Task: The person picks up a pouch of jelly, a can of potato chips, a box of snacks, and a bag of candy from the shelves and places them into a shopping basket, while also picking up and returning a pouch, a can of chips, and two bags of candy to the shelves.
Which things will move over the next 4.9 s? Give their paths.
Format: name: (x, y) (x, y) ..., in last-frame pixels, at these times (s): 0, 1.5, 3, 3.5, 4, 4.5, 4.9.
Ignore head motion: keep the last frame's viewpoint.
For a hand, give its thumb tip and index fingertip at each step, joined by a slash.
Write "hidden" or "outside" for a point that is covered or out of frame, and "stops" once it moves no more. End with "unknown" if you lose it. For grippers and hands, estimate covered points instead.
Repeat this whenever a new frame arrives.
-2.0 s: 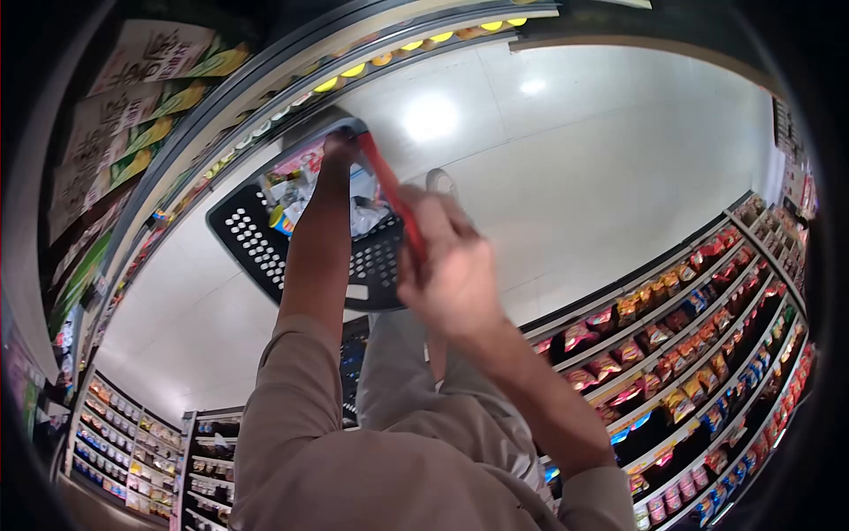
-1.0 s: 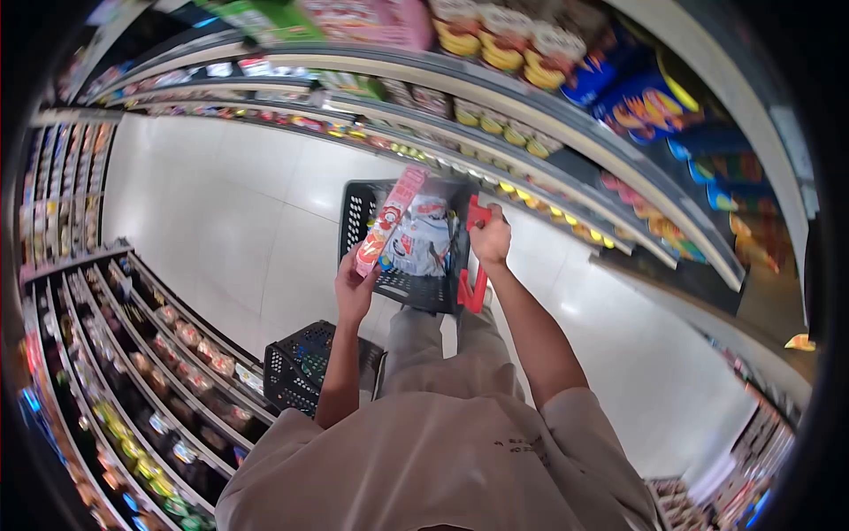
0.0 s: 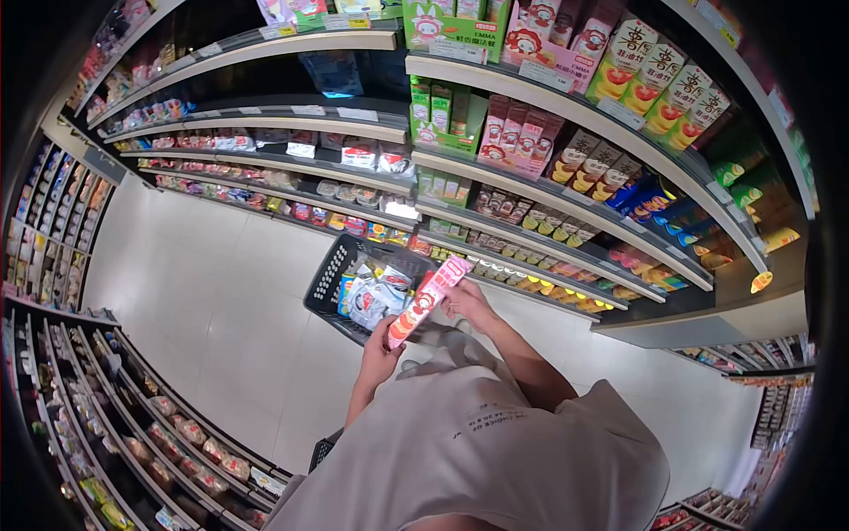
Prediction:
black shopping basket with red handle: (369, 292) (365, 253) (328, 265) (311, 243) (290, 233) (281, 227) (286, 223)
long pink snack box: (428, 301) (554, 138) (532, 144) (532, 144) (532, 144) hidden hidden
left hand: (407, 347)/(398, 317) (378, 302)/(369, 307) (303, 428)/(307, 429) (279, 304)/(283, 306) (280, 306)/(283, 309) (250, 292)/(251, 296) (284, 269)/(284, 273)
right hand: (444, 290)/(439, 292) (548, 145)/(555, 134) (398, 275)/(407, 271) (367, 248)/(380, 241) (346, 234)/(356, 212) (335, 236)/(339, 218) (324, 236)/(328, 218)

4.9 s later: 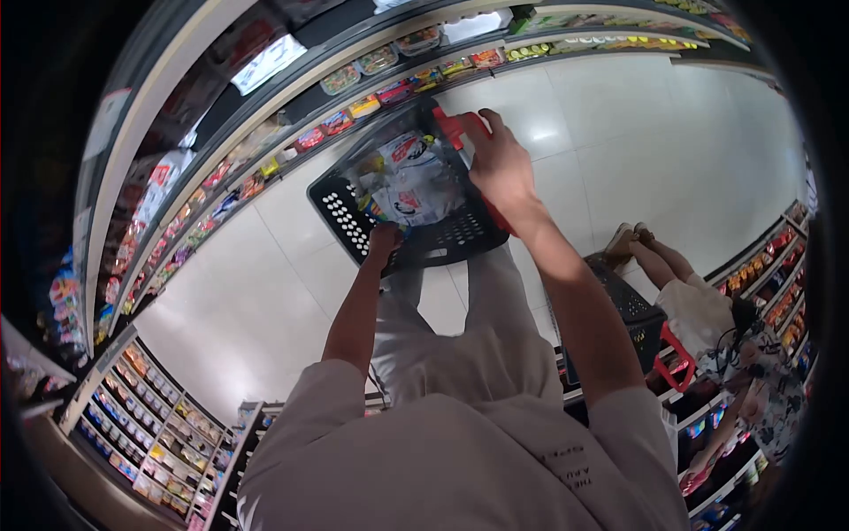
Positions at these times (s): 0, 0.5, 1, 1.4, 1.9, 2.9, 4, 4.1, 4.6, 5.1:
black shopping basket with red handle: (409, 189) (374, 187) (345, 216) (347, 222) (345, 219) (349, 218) (350, 217) (352, 216) (364, 220) (373, 214)
White Rabbit candy bag: (414, 196) (397, 200) (296, 214) (142, 223) (174, 145) (204, 113) (189, 116) stops
left hand: (396, 223)/(399, 226) (403, 195)/(402, 189) (277, 207)/(282, 209) (112, 241)/(115, 238) (163, 158)/(152, 152) (188, 93)/(182, 87) (250, 78)/(253, 68) (266, 66)/(270, 60) (282, 49)/(280, 42) (268, 70)/(263, 71)
right hand: (488, 149)/(467, 116) (477, 175)/(459, 139) (463, 186)/(451, 147) (457, 190)/(451, 149) (457, 188)/(452, 148) (460, 185)/(453, 145) (458, 183)/(450, 144) (457, 182)/(450, 144) (453, 181)/(447, 147) (447, 175)/(448, 144)

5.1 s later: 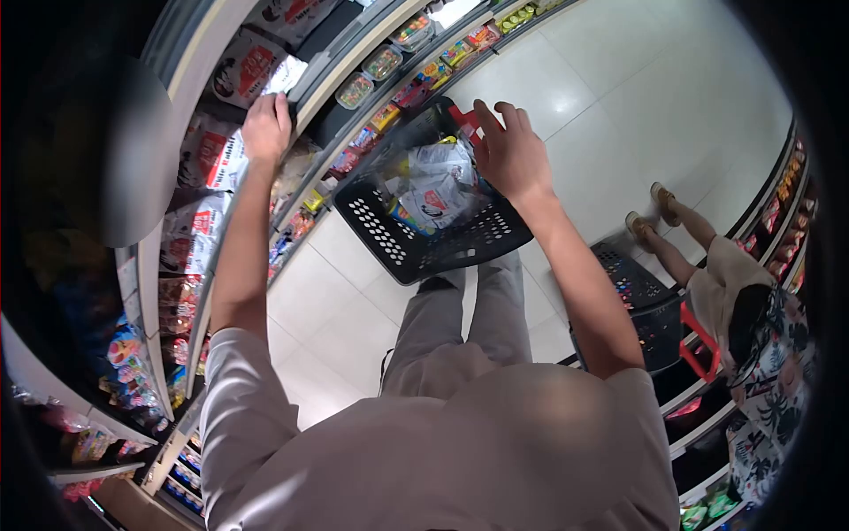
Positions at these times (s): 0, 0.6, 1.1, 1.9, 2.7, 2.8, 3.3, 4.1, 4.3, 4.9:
black shopping basket with red handle: (431, 196) (410, 186) stops
White Rabbit candy bag: (435, 202) (429, 198) (431, 195) (323, 24) (307, 18) (304, 18) (302, 16) (302, 12) (301, 11) (308, 5)
right hand: (492, 139)/(482, 108) (440, 191)/(439, 177) (441, 185)/(440, 178) (374, 40)/(376, 32) (328, 3)/outside (325, 2)/(338, 1) (325, 6)/(332, 6) (280, 32)/(275, 9) (292, 31)/(308, 7) (280, 51)/(291, 10)

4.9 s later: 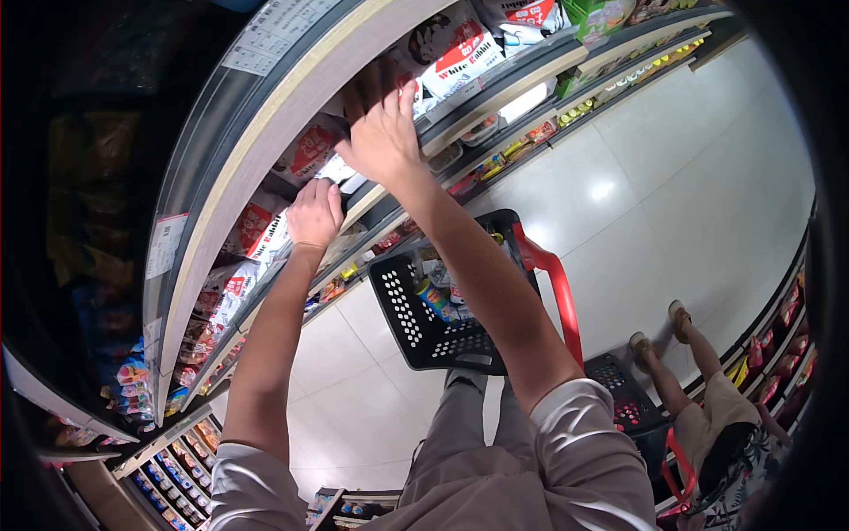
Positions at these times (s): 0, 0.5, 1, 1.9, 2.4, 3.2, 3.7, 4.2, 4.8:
White Rabbit candy bag: (378, 86) (377, 86) (368, 91) (377, 92) (379, 108) stops
White Rabbit candy bag: hidden hidden hidden hidden hidden (460, 286) (448, 287) (331, 212) (323, 164)
left hand: (335, 186)/(328, 191) (334, 186)/(329, 191) (334, 186)/(329, 192) (334, 186)/(328, 190) (332, 185)/(328, 189) (333, 185)/(329, 192) (335, 186)/(327, 195) (306, 240)/(292, 207) (305, 186)/(290, 184)
right hand: (342, 138)/(359, 89) (331, 132)/(315, 86) (361, 123)/(378, 116) (345, 148)/(342, 127) (418, 202)/(415, 185) (464, 301)/(465, 295) (454, 309)/(452, 304) (372, 249)/(372, 239) (472, 341)/(468, 332)

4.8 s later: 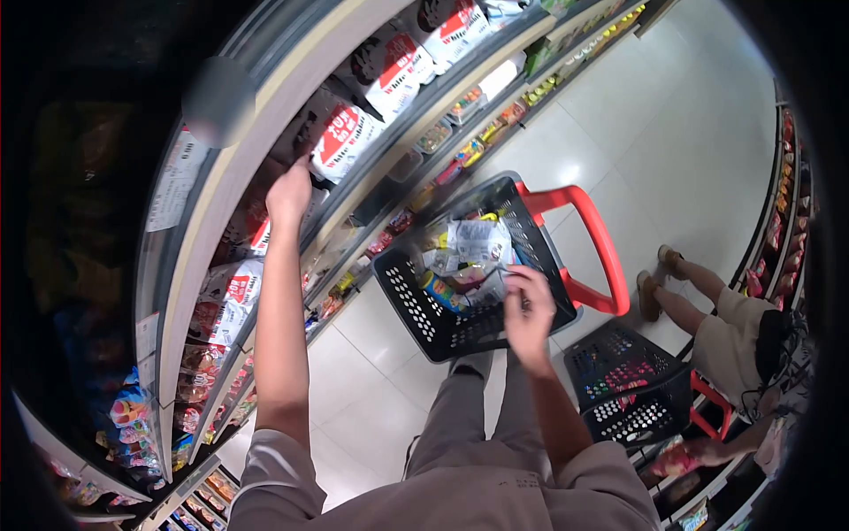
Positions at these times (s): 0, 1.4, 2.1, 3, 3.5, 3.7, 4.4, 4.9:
black shopping basket with red handle: (475, 268) (484, 271) (461, 286) stops
White Rabbit candy bag: (334, 133) (327, 159) stops
White Rabbit candy bag: (480, 283) (478, 302) (429, 509) outside (677, 510) (676, 511) (598, 485) (372, 485)
left hand: (315, 157)/(295, 164) (471, 334)/(471, 329) (399, 433)/(396, 422) (627, 530)/(595, 491) (628, 490)/(622, 455) (629, 496)/(623, 458) (573, 450)/(534, 414) (407, 436)/(410, 409)
right hand: (515, 290)/(510, 280) (601, 255)/(612, 264) (536, 383)/(569, 316) (720, 459)/(690, 434) (703, 395)/(683, 370) (709, 385)/(684, 364) (606, 434)/(597, 416) (439, 445)/(422, 410)

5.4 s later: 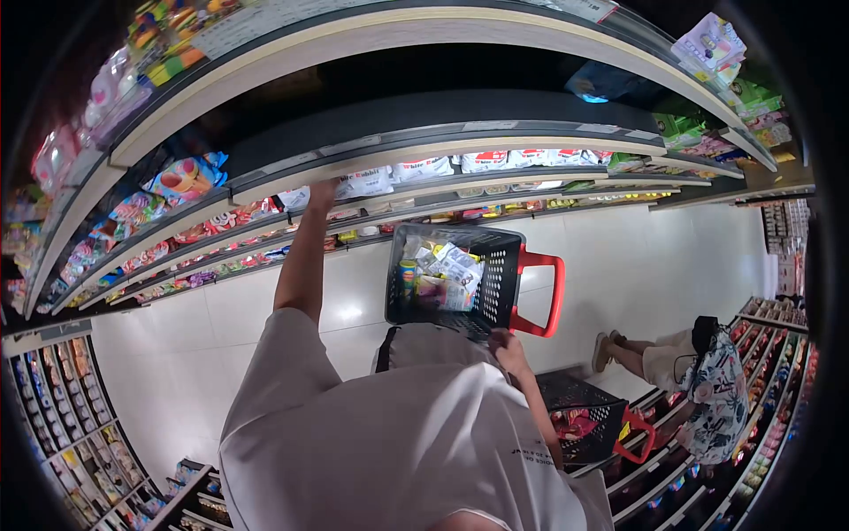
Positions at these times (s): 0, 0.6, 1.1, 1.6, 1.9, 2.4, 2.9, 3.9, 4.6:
left hand: (340, 173)/(335, 161) (345, 167)/(308, 169) (384, 187)/(343, 167) (378, 171)/(360, 157) (379, 191)/(347, 176) (369, 189)/(349, 174) (358, 192)/(345, 181) (385, 178)/(353, 151) (379, 184)/(345, 161)
right hand: (492, 342)/(493, 332) (494, 364)/(496, 357) (493, 362)/(497, 355) (504, 355)/(508, 348) (497, 359)/(499, 351) (494, 367)/(494, 358) (494, 367)/(494, 357) (508, 358)/(511, 351) (504, 361)/(504, 354)

